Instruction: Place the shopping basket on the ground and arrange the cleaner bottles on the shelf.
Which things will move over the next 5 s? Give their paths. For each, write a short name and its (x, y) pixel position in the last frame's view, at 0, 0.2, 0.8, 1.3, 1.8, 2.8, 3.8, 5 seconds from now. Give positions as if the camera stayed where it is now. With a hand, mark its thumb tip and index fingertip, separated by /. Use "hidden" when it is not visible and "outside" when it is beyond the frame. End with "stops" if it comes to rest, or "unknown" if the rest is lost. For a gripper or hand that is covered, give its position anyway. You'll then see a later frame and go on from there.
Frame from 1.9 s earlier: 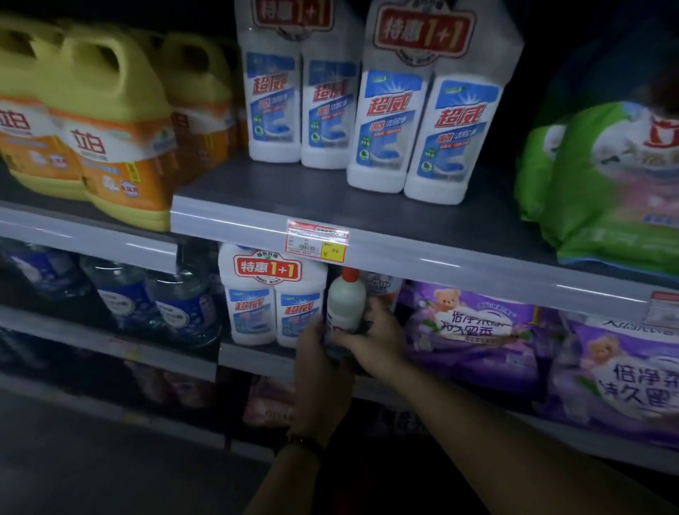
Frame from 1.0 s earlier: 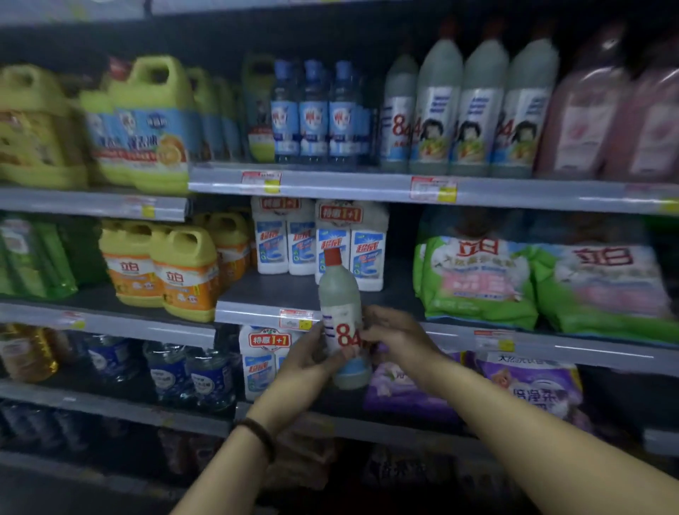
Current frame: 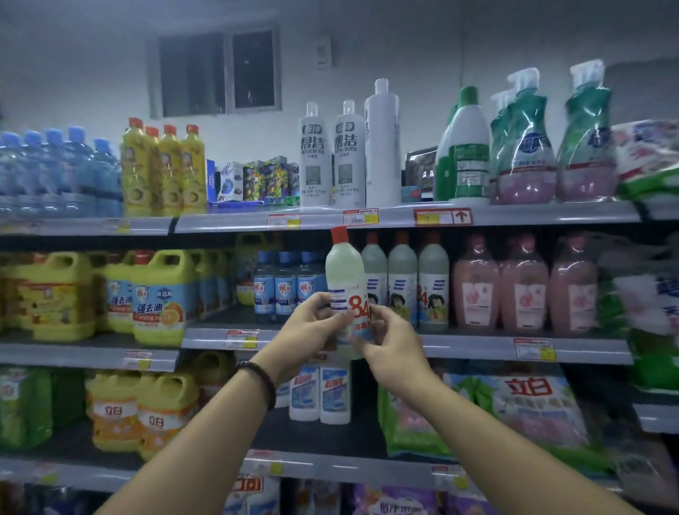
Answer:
84 disinfectant bottle with red cap: (347, 289) (338, 279) stops
white toilet cleaner twin pack: (253, 496) (253, 496) (253, 496) (253, 496) (253, 496) (238, 502) outside (285, 471)
left hand: (352, 313)/(345, 304) (352, 299)/(335, 282) (348, 297)/(333, 282) (350, 296)/(339, 288) (308, 407)/(305, 383) outside/(218, 499) outside (276, 477)/(267, 447)
right hand: (348, 333)/(358, 303) (345, 326)/(350, 298) (334, 332)/(338, 299) (342, 335)/(350, 296) (321, 411)/(318, 383) outside/(273, 506) outside (313, 465)/(317, 453)

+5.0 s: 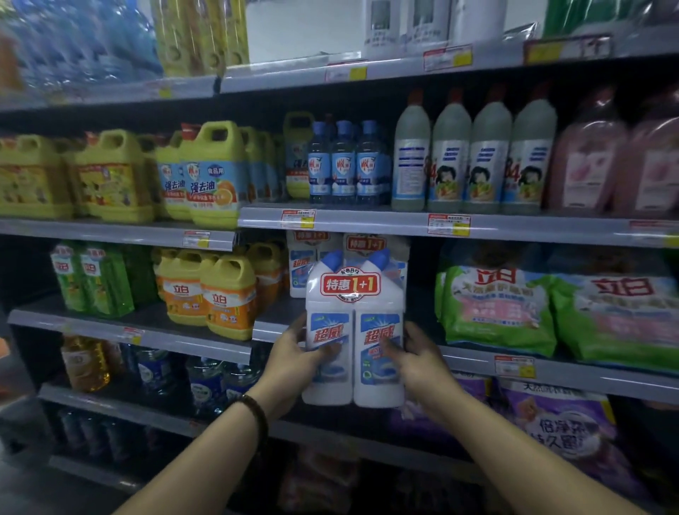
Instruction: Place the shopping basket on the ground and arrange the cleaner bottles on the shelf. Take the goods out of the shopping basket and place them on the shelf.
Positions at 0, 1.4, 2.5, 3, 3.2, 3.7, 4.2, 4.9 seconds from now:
white toilet cleaner twin pack: (354, 331) (299, 273) (312, 270) stops
left hand: (340, 343)/(329, 318) (291, 280)/(285, 267) (302, 299)/(288, 280) (307, 303)/(296, 275) (329, 326)/(330, 315) (387, 465)/(385, 455) outside outside
right hand: (376, 337)/(379, 328) (318, 270)/(323, 275) (309, 318)/(323, 292) (322, 316)/(331, 291) (339, 329)/(340, 319) (402, 450)/(402, 432) outside unknown

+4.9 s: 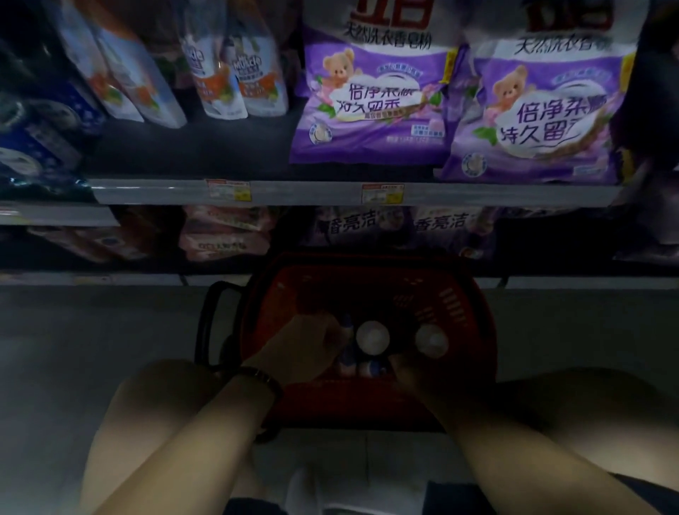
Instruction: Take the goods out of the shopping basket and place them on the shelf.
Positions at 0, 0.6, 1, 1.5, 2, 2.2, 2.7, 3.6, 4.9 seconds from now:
white toilet cleaner twin pack: (376, 368) (380, 359) (392, 350) (279, 231) (175, 0) outside outside outside outside
left hand: (345, 335)/(331, 341) (350, 346)/(332, 346) (359, 410)/(363, 343) (179, 271)/(198, 224) unknown

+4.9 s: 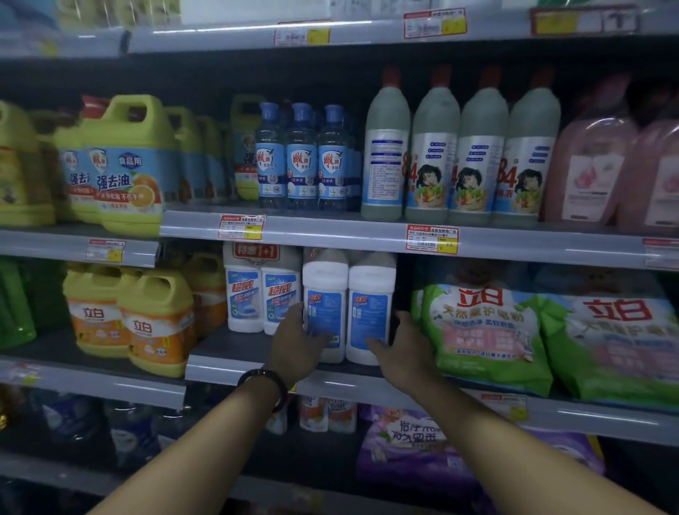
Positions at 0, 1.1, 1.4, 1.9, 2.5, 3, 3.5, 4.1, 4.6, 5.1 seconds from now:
white toilet cleaner twin pack: (348, 305) (342, 288) stops
white toilet cleaner twin pack: hidden outside outside outside outside outside (321, 425) (308, 394) (247, 329) (248, 339)
left hand: (330, 333)/(318, 308) outside outside outside outside outside (276, 430)/(285, 426) (267, 358)/(263, 367) (287, 367)/(260, 355) (214, 330)/(224, 327)
right hand: (368, 336)/(392, 313) outside outside unknown

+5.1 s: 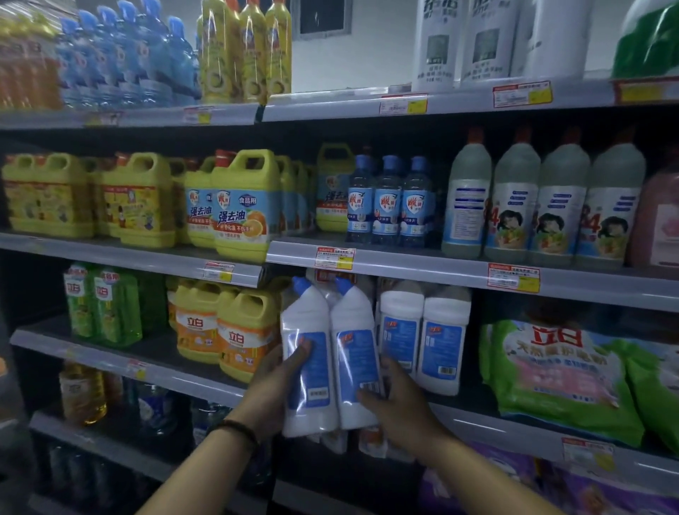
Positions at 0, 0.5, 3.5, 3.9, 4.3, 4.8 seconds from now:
white toilet cleaner twin pack: (331, 357) (331, 327) hidden hidden (335, 320) (335, 320)
left hand: (311, 345)/(315, 344) (323, 326)/(319, 317) unknown
right hand: (359, 388)/(364, 357) (353, 350)/(362, 325) unknown

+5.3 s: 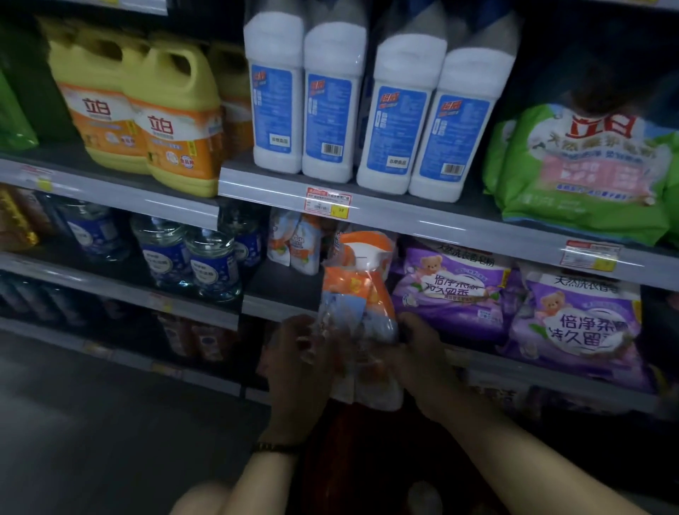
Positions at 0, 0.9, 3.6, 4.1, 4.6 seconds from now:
orange spray cleaner and refill pack: (359, 319) (351, 281) (370, 259) stops
orange spray cleaner and refill pack: hidden hidden (360, 481) (372, 421) (355, 360)
left hand: (337, 329)/(315, 318) (338, 270)/(339, 277) (346, 424)/(326, 428) (369, 456)/(365, 421) (353, 351)/(355, 347)
right hand: (364, 343)/(376, 328) (371, 304)/(375, 287) (361, 454)/(366, 450) (389, 381)/(398, 374) (374, 322)/(368, 314)

